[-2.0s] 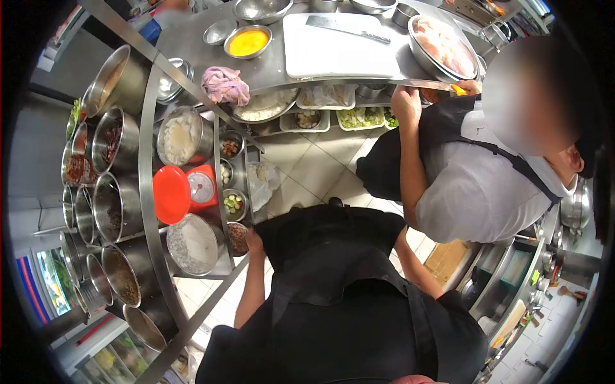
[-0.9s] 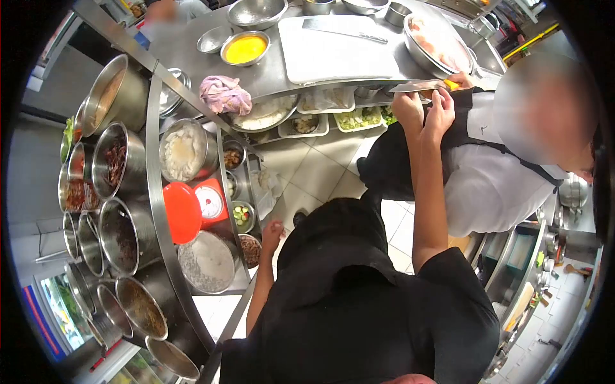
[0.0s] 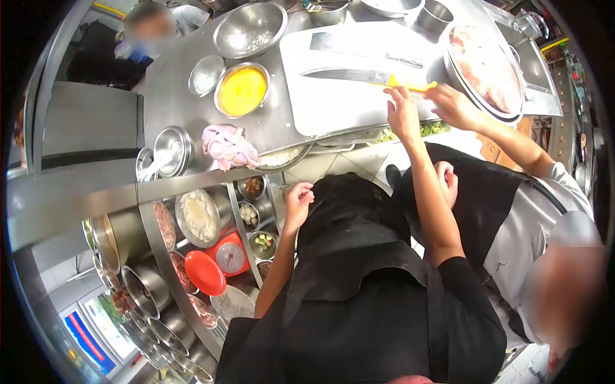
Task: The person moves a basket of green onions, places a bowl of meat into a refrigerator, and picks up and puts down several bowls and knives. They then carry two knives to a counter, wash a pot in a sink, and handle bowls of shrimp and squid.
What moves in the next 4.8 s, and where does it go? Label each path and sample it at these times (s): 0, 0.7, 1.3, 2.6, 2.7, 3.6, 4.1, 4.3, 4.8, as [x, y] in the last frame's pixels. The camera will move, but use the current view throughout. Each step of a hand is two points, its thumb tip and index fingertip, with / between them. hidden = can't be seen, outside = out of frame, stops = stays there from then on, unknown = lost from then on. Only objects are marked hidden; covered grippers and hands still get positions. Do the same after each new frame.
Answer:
long knife with yellow handle: [370, 77] [366, 75] [340, 101] [301, 93] [306, 93] [309, 95] [360, 50] [325, 86] [325, 99]
left hand: [310, 189]/[311, 183] [320, 121]/[325, 119] [298, 66]/[334, 58] [297, 80]/[295, 82] [300, 80]/[299, 82] [303, 84]/[301, 83] [306, 79]/[305, 81] stops
right hand: [391, 101]/[389, 89] [387, 95]/[391, 79] [362, 114]/[361, 130] [356, 111]/[336, 94] [359, 114]/[339, 96] [361, 118]/[342, 99] [382, 111]/[378, 82] [370, 129]/[368, 113] [365, 141]/[365, 122]

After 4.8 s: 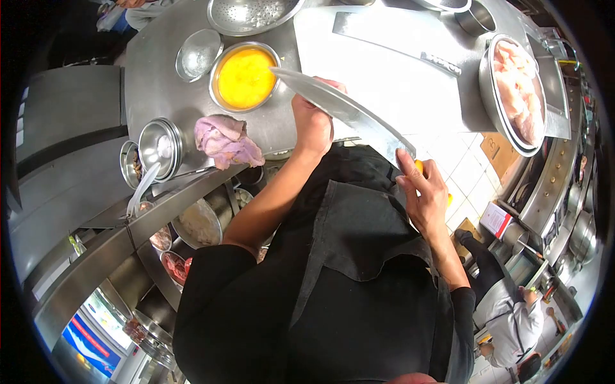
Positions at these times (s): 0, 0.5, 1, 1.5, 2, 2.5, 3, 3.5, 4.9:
long knife with yellow handle: [365, 124] [375, 130] [376, 131] [387, 113] [404, 38] [452, 61] hidden hidden hidden
left hand: [338, 91]/[338, 87] [339, 93]/[341, 87] [347, 95]/[346, 91] [342, 92]/[342, 92] [317, 117]/[320, 121] [417, 192]/[417, 197] [398, 327]/[399, 330] [334, 361]/[333, 360] [242, 377]/[241, 376]
right hand: [399, 176]/[405, 155] [409, 181]/[406, 155] [410, 184]/[410, 158] [417, 160]/[417, 135] [427, 51]/[417, 40] [418, 231]/[422, 224] [340, 289]/[338, 285] [289, 313]/[289, 312] [222, 348]/[222, 347]

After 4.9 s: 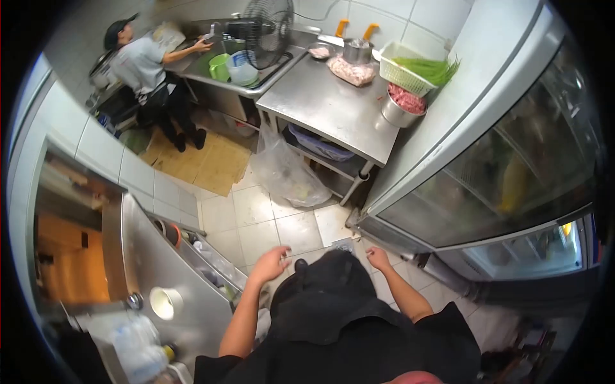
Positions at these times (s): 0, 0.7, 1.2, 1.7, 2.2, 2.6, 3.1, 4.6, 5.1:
small steel pot of grey squid: [357, 50] [357, 50] [357, 50] [357, 50] [361, 54] [339, 67] [314, 97] hidden hidden
left hand: [290, 260]/[289, 250] [232, 226]/[233, 231] [239, 155]/[241, 155] [201, 167]/[203, 167] [241, 138]/[243, 138] [289, 58]/[293, 46] [306, 83]/[311, 81] [341, 209]/[337, 209] [428, 285]/[426, 283]
right hand: [369, 253]/[368, 249] [331, 133]/[330, 132] [350, 78]/[355, 70] [367, 77]/[371, 76] [370, 54]/[372, 57] [353, 74]/[353, 72] [326, 105]/[327, 106] [362, 336]/[361, 335] [405, 375]/[396, 372]

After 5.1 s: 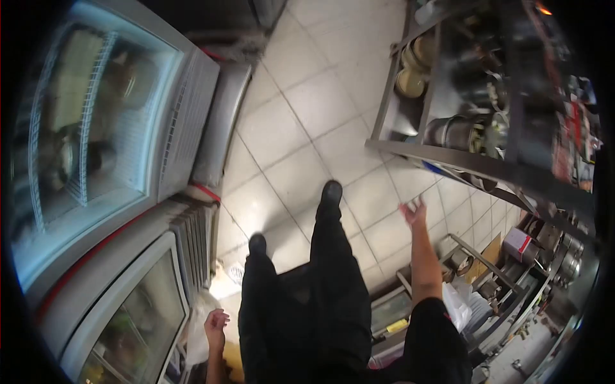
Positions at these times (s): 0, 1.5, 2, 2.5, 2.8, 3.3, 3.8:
steel pot of sliced red meat: [118, 376] [118, 376] [118, 376] [118, 376] [118, 376] [117, 375] [138, 383]
left hand: [225, 315]/[225, 311] [262, 335]/[262, 328] outside outside outside outside/[106, 376] [114, 378]/[110, 369]
right hand: [420, 192]/[411, 196] [357, 272]/[358, 271] [206, 339]/[204, 334] [143, 377]/[142, 372] [115, 367]/[113, 350] [124, 370]/[123, 358] [155, 383]/[155, 373]

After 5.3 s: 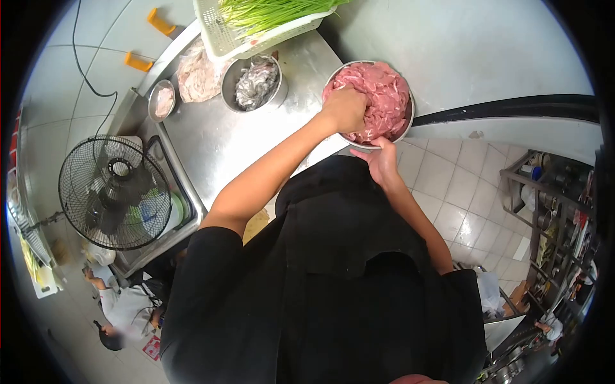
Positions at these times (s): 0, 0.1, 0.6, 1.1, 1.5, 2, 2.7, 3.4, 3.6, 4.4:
left hand: [355, 117]/[360, 109] [356, 118]/[361, 112] [357, 118]/[362, 106] [320, 97]/[330, 83] [381, 140]/[392, 130] [380, 126]/[391, 118] [384, 130]/[397, 117] [380, 104]/[397, 97] [380, 101]/[396, 97] [383, 114]/[387, 104]
right hand: [373, 136]/[365, 127] [373, 135]/[366, 126] [376, 133]/[365, 122] [380, 128]/[370, 125] [380, 126]/[370, 127] [383, 129]/[372, 128] [379, 128]/[369, 127] [384, 129]/[375, 124] [381, 129]/[371, 127] [373, 130]/[363, 128]

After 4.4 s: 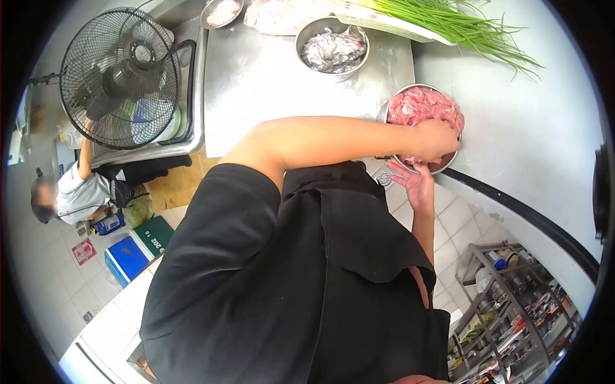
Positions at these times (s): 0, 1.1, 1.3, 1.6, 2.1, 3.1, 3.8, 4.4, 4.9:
small steel pot of grey squid: [332, 48] [333, 48] [331, 53] [335, 53] [336, 55] [341, 57] [341, 59] [341, 59] hidden
steel pot of sliced red meat: [424, 128] [417, 81] [416, 79] [417, 82] [417, 84] [417, 81] [413, 83] [413, 83] hidden
left hand: [436, 153]/[444, 147] [329, 48]/[335, 27] [329, 46]/[327, 28] [319, 46]/[318, 33] [325, 39]/[331, 35] [331, 66]/[333, 62] [327, 56]/[324, 52] [427, 182]/[436, 180] [407, 213]/[405, 210]
right hand: [418, 160]/[406, 151] [418, 114]/[408, 105] [416, 112]/[406, 105] [417, 115]/[409, 108] [418, 117]/[408, 111] [419, 112]/[403, 113] [396, 211]/[399, 205] [399, 271]/[401, 267] [443, 311]/[445, 307]

